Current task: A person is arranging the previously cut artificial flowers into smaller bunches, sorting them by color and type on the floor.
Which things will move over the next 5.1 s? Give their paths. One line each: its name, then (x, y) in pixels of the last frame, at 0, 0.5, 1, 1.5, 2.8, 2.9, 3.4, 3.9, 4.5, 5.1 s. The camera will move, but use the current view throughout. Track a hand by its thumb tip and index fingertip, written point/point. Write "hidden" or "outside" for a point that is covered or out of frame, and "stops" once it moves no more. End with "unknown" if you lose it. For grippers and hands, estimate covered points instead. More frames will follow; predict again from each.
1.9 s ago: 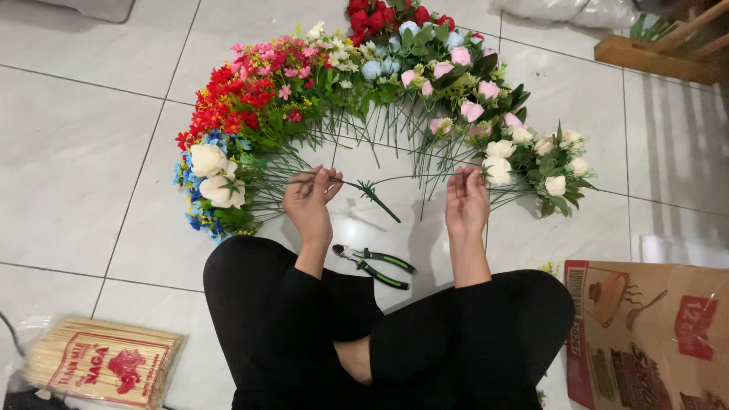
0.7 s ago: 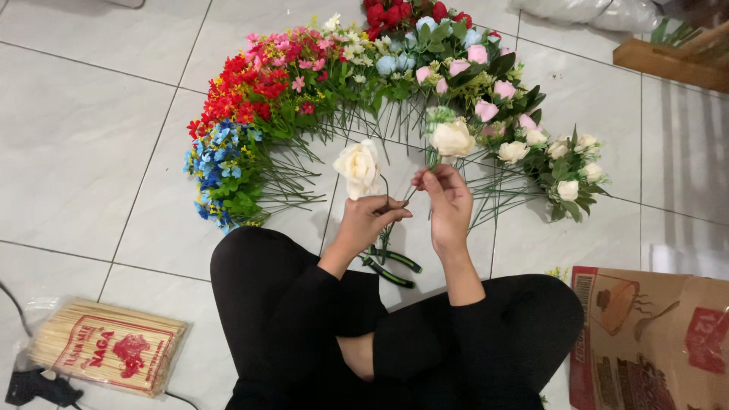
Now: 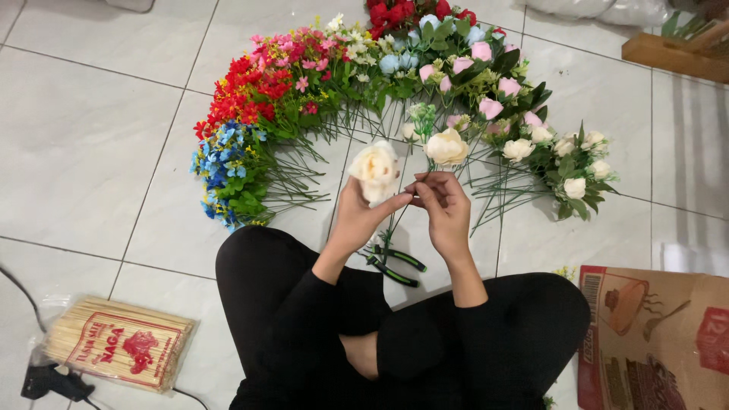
sprig of cream artificial roses: (407, 182) (391, 190) (403, 191) (413, 209) (448, 213) (448, 213) (450, 218) (422, 180) (373, 167) (366, 161)
left hand: (411, 207)/(387, 162) (353, 175)/(364, 175) (358, 189)/(384, 199) (437, 266)/(432, 278) (422, 234)/(432, 261) (424, 236)/(432, 266) (422, 239)/(434, 263) (413, 233)/(414, 217) (395, 214)/(402, 221) (391, 208)/(387, 198)
right hand: (423, 190)/(423, 185) (438, 188)/(438, 182) (456, 179)/(471, 185) (437, 246)/(410, 220) (434, 224)/(433, 220) (432, 225)/(427, 224) (448, 216)/(444, 217) (646, 309)/(646, 304) (479, 239)/(486, 224) (385, 221)/(393, 217)

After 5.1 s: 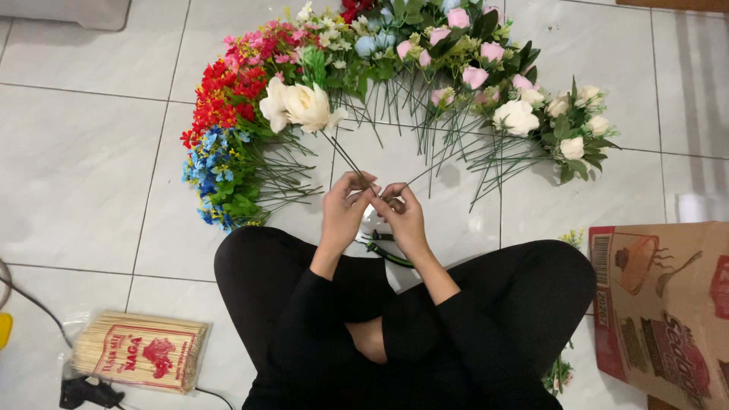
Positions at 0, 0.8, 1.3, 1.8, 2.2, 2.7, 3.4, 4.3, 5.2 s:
black and green cutting pliers: (382, 246) (382, 246) (382, 246) (382, 246) (382, 246) (381, 247) (390, 206) (390, 213) (401, 203)
sprig of cream artificial roses: (347, 148) (382, 122) (393, 151) (366, 148) (394, 140) (372, 126) (367, 114) (439, 122) (422, 128)
left hand: (377, 192)/(372, 182) (365, 194)/(373, 194) (356, 189)/(364, 186) (338, 186)/(337, 179) (383, 191)/(383, 176) (366, 185)/(369, 171) (352, 182)/(349, 177) (379, 192)/(377, 184) (375, 191)/(376, 187)
right hand: (375, 206)/(384, 201) (393, 180)/(405, 163) (420, 184)/(414, 185) (421, 193)/(414, 193) (442, 159)/(435, 162) (391, 277)/(392, 235) (388, 237)/(379, 220) (379, 240)/(379, 236) (387, 232)/(383, 228)

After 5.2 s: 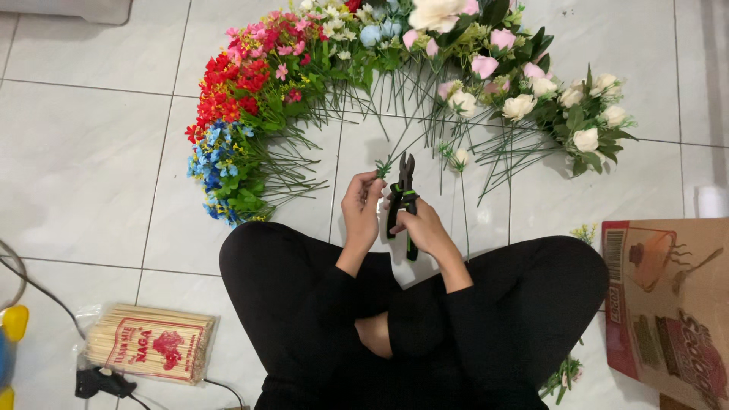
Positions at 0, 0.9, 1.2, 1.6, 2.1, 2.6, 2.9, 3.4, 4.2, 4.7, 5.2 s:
black and green cutting pliers: (404, 197) (395, 209) (393, 209) (395, 202) (397, 199) (381, 214) (379, 217) (394, 245) (378, 232) stops
sprig of cream artificial roses: (427, 120) (443, 134) (415, 118) (454, 143) (453, 149) (463, 169) (463, 169) (463, 169) (456, 171) (450, 160) (475, 139)
left hand: (378, 185)/(380, 181) (375, 188)/(375, 187) (361, 183)/(362, 182) (366, 184)/(364, 181) (362, 192)/(358, 192) (352, 204)/(348, 205) (345, 200)/(341, 201) (387, 188)/(383, 180) (451, 215)/(427, 186) (444, 204)/(443, 208) (468, 192)/(479, 186)
right hand: (391, 227)/(387, 223) (382, 234)/(381, 227) (382, 232)/(381, 229) (386, 233)/(389, 208) (403, 226)/(407, 203) (382, 238)/(386, 229) (383, 241)/(389, 231) (382, 229)/(395, 215) (580, 304)/(584, 305) (600, 284)/(599, 285) (496, 176)/(485, 175)

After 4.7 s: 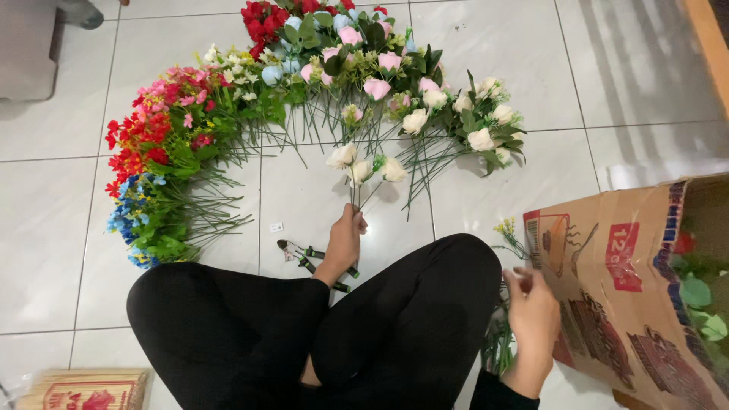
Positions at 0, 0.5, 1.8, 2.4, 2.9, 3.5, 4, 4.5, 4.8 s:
sprig of cream artificial roses: (362, 179) (350, 157) (346, 193) (356, 211) (399, 106) (413, 121) (418, 104) stops
left hand: (360, 221)/(362, 226) (351, 209)/(363, 201) (345, 221)/(355, 221) (342, 236)/(343, 215) (407, 178)/(396, 156) (413, 188)/(408, 182) (428, 174)/(415, 159) (412, 176)/(412, 149) (416, 181)/(404, 152)
right hand: (507, 278)/(514, 280) (358, 191)/(353, 191) (380, 209)/(387, 165) (353, 214)/(372, 172) (517, 172)/(517, 162) (525, 174)/(522, 175) (534, 178)/(513, 156) (523, 177)/(518, 165) (514, 171)/(513, 167)

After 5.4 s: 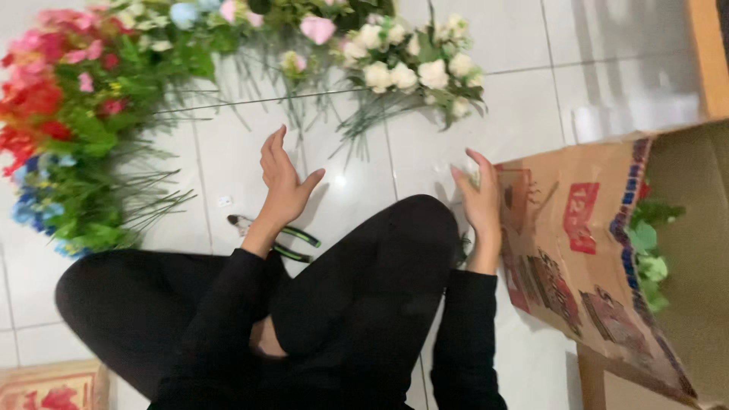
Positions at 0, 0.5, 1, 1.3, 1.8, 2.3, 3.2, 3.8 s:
black and green cutting pliers: (273, 236) (273, 236) (273, 236) (273, 236) (299, 178) (443, 163) (427, 177) (416, 186)
small red-printed label: (241, 231) (241, 231) (241, 231) (241, 231) (241, 231) (236, 196) (203, 200) (237, 214)
left hand: (320, 179)/(284, 134) (128, 228)/(127, 218) (224, 242)/(195, 194) (238, 252)/(222, 197) (235, 231)/(239, 230) (233, 213)/(230, 210) (210, 215)/(204, 217) (236, 232)/(228, 213)
right hand: (456, 175)/(470, 156) (460, 262)/(460, 264) (463, 278)/(484, 272) (258, 254)/(266, 217) (314, 207)/(311, 175) (430, 188)/(456, 166) (297, 208)/(301, 183) (256, 218)/(257, 209)

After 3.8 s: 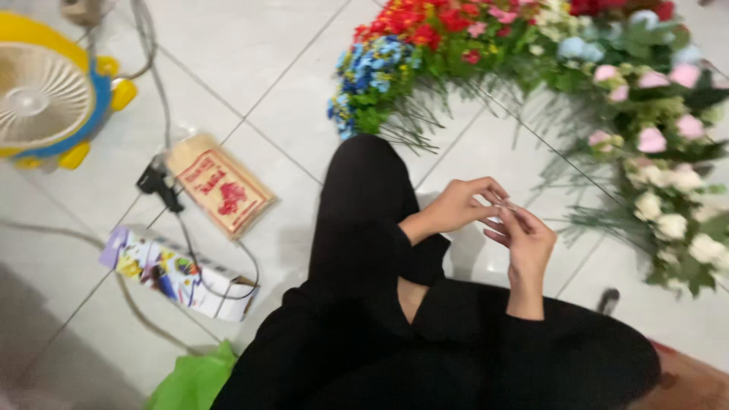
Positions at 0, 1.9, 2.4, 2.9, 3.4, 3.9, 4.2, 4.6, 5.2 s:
white and purple printed carton: (180, 276) (172, 278) (136, 279) (289, 149) (472, 179) (476, 185) (468, 185) (469, 171) (482, 164)
left hand: (499, 218)/(508, 201) (159, 252)/(109, 284) (139, 264)/(75, 293) (315, 183)/(230, 134) (453, 145)/(450, 161) (459, 150)/(453, 168) (454, 155)/(448, 172) (441, 153)/(447, 166) (494, 165)/(438, 134)

